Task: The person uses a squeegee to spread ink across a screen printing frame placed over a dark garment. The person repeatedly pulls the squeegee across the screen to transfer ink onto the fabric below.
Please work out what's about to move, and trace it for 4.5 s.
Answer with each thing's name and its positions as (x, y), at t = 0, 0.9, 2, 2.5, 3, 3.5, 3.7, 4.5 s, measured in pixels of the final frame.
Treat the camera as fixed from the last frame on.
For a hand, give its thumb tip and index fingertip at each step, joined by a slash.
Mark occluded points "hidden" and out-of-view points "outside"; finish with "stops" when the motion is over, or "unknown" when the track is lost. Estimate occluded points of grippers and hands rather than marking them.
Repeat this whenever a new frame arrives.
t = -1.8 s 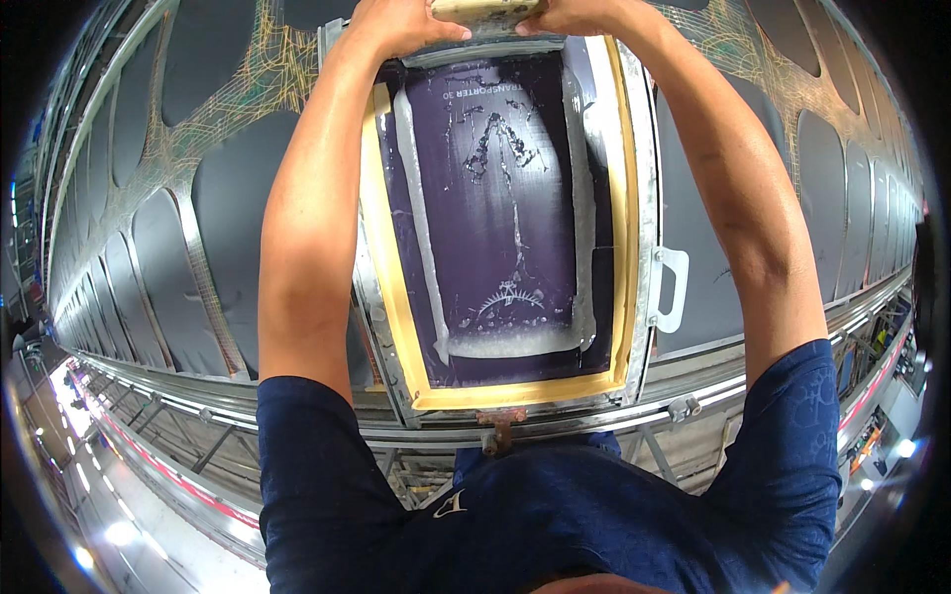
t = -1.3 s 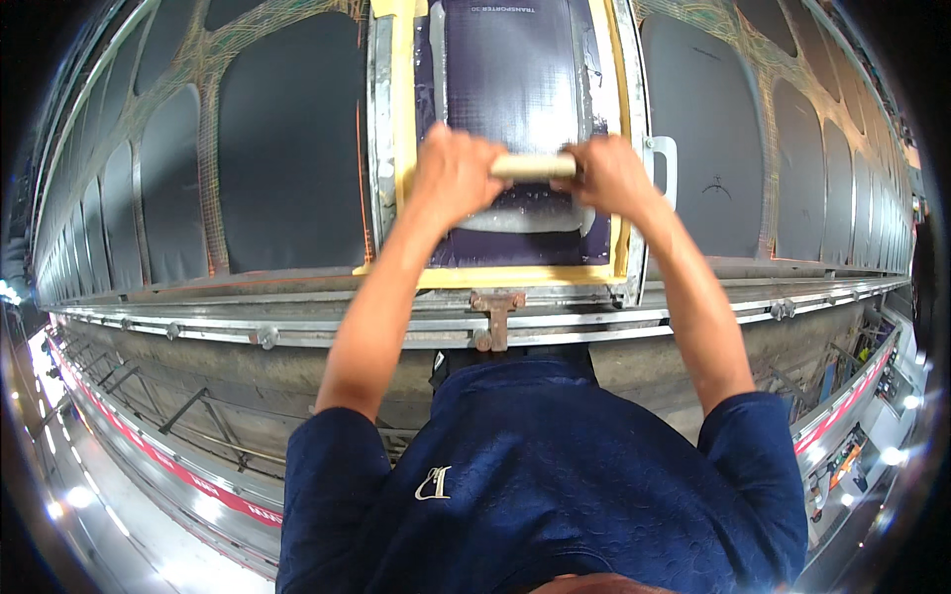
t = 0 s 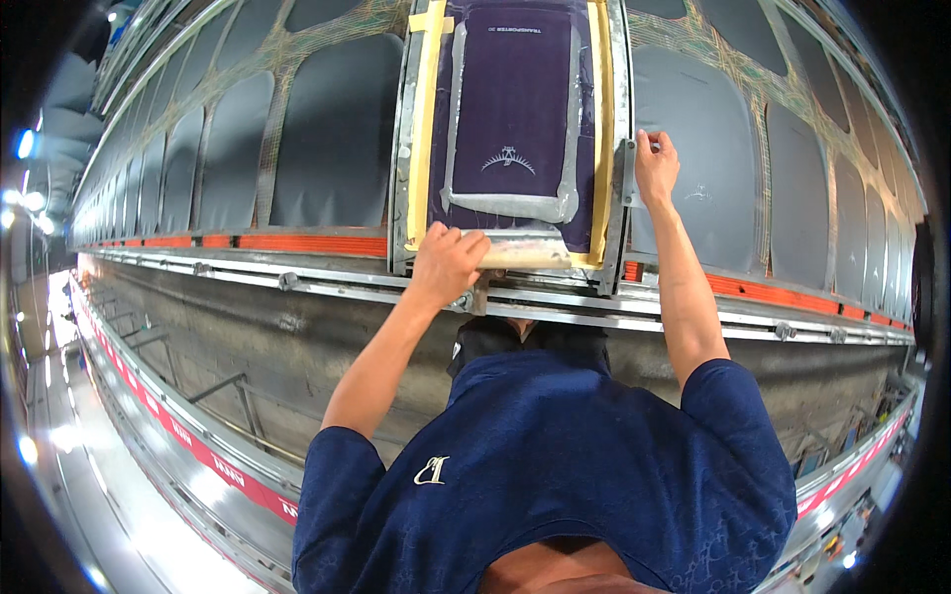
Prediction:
wooden-handled squeegee: (502, 254) (524, 10) (523, 71) (523, 7) (521, 180) (514, 212) (504, 209) (327, 223)
metal screen printing frame with purple mesh: (511, 126) (515, 129) (515, 129) (515, 129) (515, 129) (516, 136) (519, 123) (352, 130)
left hand: (475, 264)/(484, 243) (504, 22)/(494, 14) (503, 86)/(497, 69) (508, 15)/(500, 5) (500, 186)/(490, 173) (485, 224)/(487, 202) (472, 222)/(479, 199) (311, 229)/(311, 217)
right hand: (640, 132)/(643, 141) (543, 20)/(552, 11) (547, 84)/(556, 75) (547, 18)/(559, 14) (546, 190)/(556, 174) (643, 140)/(650, 149) (656, 123)/(661, 135) (451, 121)/(463, 126)

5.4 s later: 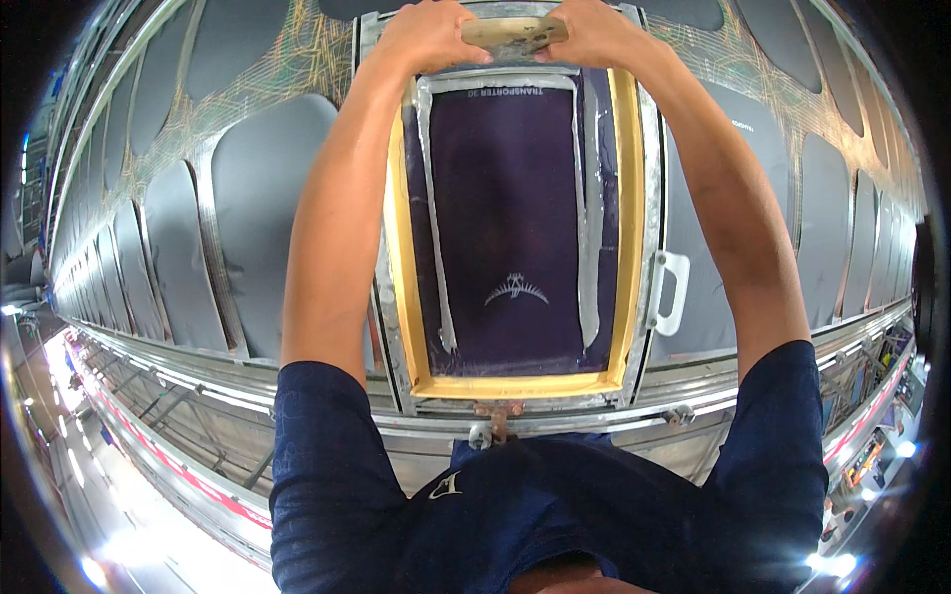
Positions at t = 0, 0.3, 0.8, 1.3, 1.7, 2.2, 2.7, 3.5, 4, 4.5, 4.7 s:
wooden-handled squeegee: (511, 34) (525, 209) (531, 180) (512, 21) (530, 234) (526, 344) (405, 351) (292, 287) (265, 95) (283, 209) (304, 339)
metal screen printing frame with purple mesh: (513, 212) (513, 212) (513, 212) (513, 212) (513, 212) (520, 214) (398, 218) (301, 232) stops
left hand: (481, 64)/(468, 40) (503, 234)/(487, 213) (499, 207)/(484, 184) (488, 47)/(473, 25) (507, 252)/(493, 237) (497, 356)/(496, 338) (384, 362)/(381, 350) (270, 293)/(272, 281) (251, 119)/(246, 106) (267, 229)/(261, 212) (288, 338)/(281, 328)
right hand: (548, 58)/(559, 47) (560, 230)/(571, 204) (568, 201)/(576, 181) (548, 46)/(562, 35) (562, 249)/(573, 226) (676, 218)/(684, 217) (578, 211)/(586, 209) (427, 227)/(446, 220) (275, 108)/(293, 81) (310, 217)/(317, 198) (325, 340)/(326, 331)

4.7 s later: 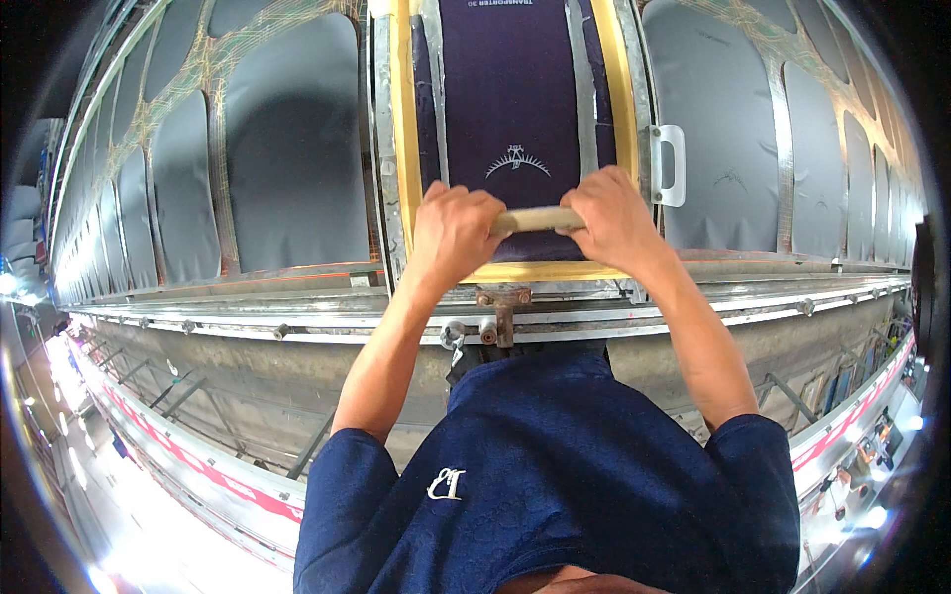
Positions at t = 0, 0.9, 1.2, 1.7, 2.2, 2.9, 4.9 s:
wooden-handled squeegee: (533, 220) outside (530, 96) (531, 222) (431, 225) (309, 269) (295, 176)
metal screen printing frame with purple mesh: (513, 111) (513, 111) (513, 111) (511, 113) (424, 103) (309, 143) (314, 147)
left hand: (502, 222)/(497, 207) outside (507, 111)/(492, 97) (504, 237)/(500, 214) (408, 242)/(403, 221) (295, 276)/(295, 261) (270, 151)/(297, 158)
right hand: (564, 219)/(572, 206) outside (563, 112)/(574, 99) (663, 113)/(674, 113) (600, 85)/(607, 87) (435, 119)/(448, 119) (520, 271)/(524, 265)

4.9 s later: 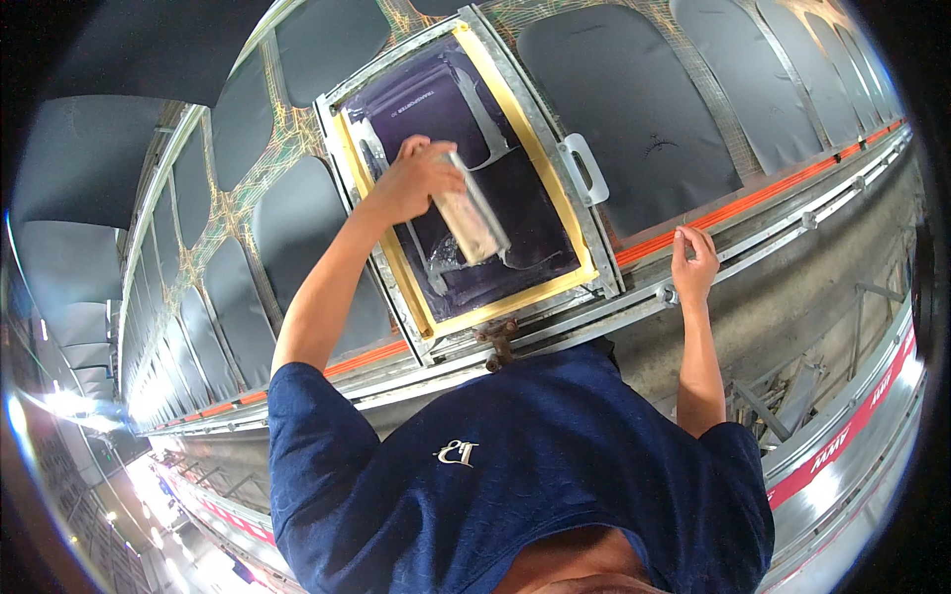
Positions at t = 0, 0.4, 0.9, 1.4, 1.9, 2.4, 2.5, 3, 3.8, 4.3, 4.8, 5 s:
wooden-handled squeegee: (464, 208) (481, 160) (432, 226) (440, 232) (352, 155) (426, 125) (433, 126) (400, 73) (493, 264) (412, 89) (434, 136) (485, 242)
left hand: (428, 191)/(462, 190) (447, 144)/(481, 141) (440, 260)/(422, 260) (457, 260)/(446, 261) (365, 178)/(355, 179) (427, 156)/(417, 155) (426, 155)/(415, 154) (386, 91)/(378, 81) (469, 279)/(461, 266) (394, 113)/(382, 110) (421, 158)/(408, 155) (455, 258)/(452, 243)
right hand: (680, 232)/(680, 227) (684, 233)/(685, 228) (674, 227)/(674, 220) (675, 227)/(675, 221) (681, 231)/(680, 227) (679, 229)/(680, 220) (671, 203)/(673, 191) (421, 71)/(422, 54) (528, 252)/(522, 237) (439, 90)/(442, 75) (466, 134)/(469, 119) (513, 237)/(513, 213)

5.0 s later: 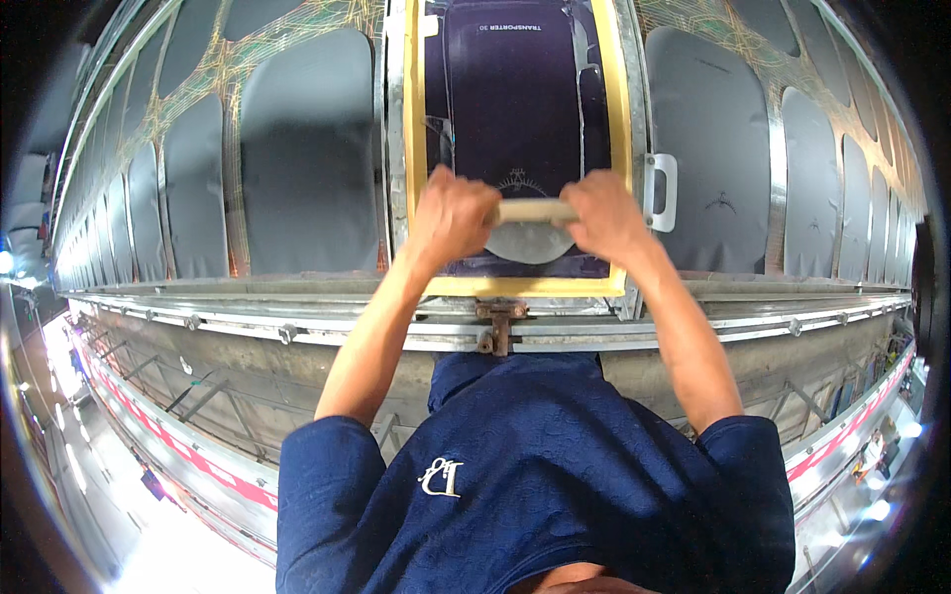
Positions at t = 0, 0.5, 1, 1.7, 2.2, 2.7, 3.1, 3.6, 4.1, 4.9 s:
wooden-handled squeegee: (529, 212) (529, 241) (341, 236) (300, 177) (301, 40) (310, 108) (311, 222) (314, 20) (313, 146) (300, 253)
metal screen printing frame with purple mesh: (514, 137) (517, 137) (349, 148) (321, 162) stops
left hand: (489, 214)/(493, 198) (491, 248)/(493, 238) (324, 249)/(321, 237) (281, 187)/(278, 174) (286, 62)/(280, 50) (292, 131)/(285, 114) (290, 227)/(283, 215) (296, 44)/(289, 31) (294, 164)/(283, 154) (287, 262)/(279, 253)
right hand: (560, 221)/(571, 197) (669, 139)/(673, 148) (487, 122)/(505, 128) (437, 143)/(457, 148) (314, 47)/(326, 24) (328, 116)/(340, 97) (332, 219)/(335, 208) (334, 26)/(341, 10) (335, 151)/(342, 132) (425, 121)/(447, 128)

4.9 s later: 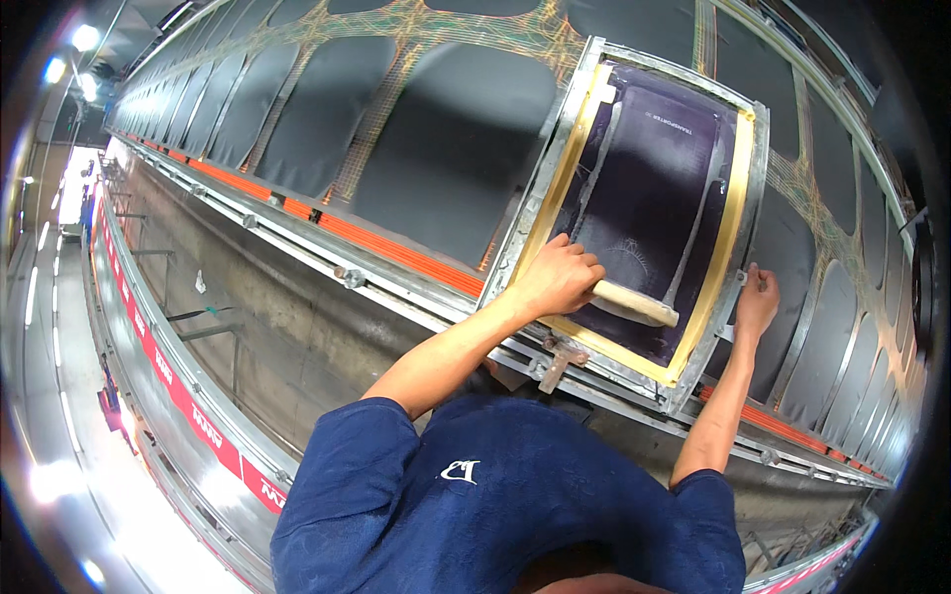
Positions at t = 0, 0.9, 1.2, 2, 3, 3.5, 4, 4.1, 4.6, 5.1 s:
wooden-handled squeegee: (617, 297) (417, 228) (473, 110) (502, 82) (525, 32) (489, 112) (431, 211) (435, 213) (360, 175) (292, 195)
metal screen printing frame with purple mesh: (643, 220) (471, 145) (472, 147) (472, 147) (472, 147) (472, 147) (468, 145) (475, 150) (405, 116) (342, 109)
left hand: (582, 293)/(587, 281) (396, 219)/(402, 210) (446, 113)/(459, 98) (478, 91)/(476, 77) (502, 41)/(507, 22) (466, 116)/(464, 103) (415, 217)/(416, 198) (415, 217)/(418, 199) (343, 181)/(348, 168) (281, 200)/(286, 182)
right hand: (750, 263)/(750, 273) (585, 183)/(591, 194) (580, 144)/(590, 150) (512, 98)/(530, 90) (537, 47)/(550, 39) (502, 126)/(518, 118) (583, 172)/(598, 181) (597, 181)/(605, 192) (502, 133)/(516, 148) (417, 115)/(429, 127)

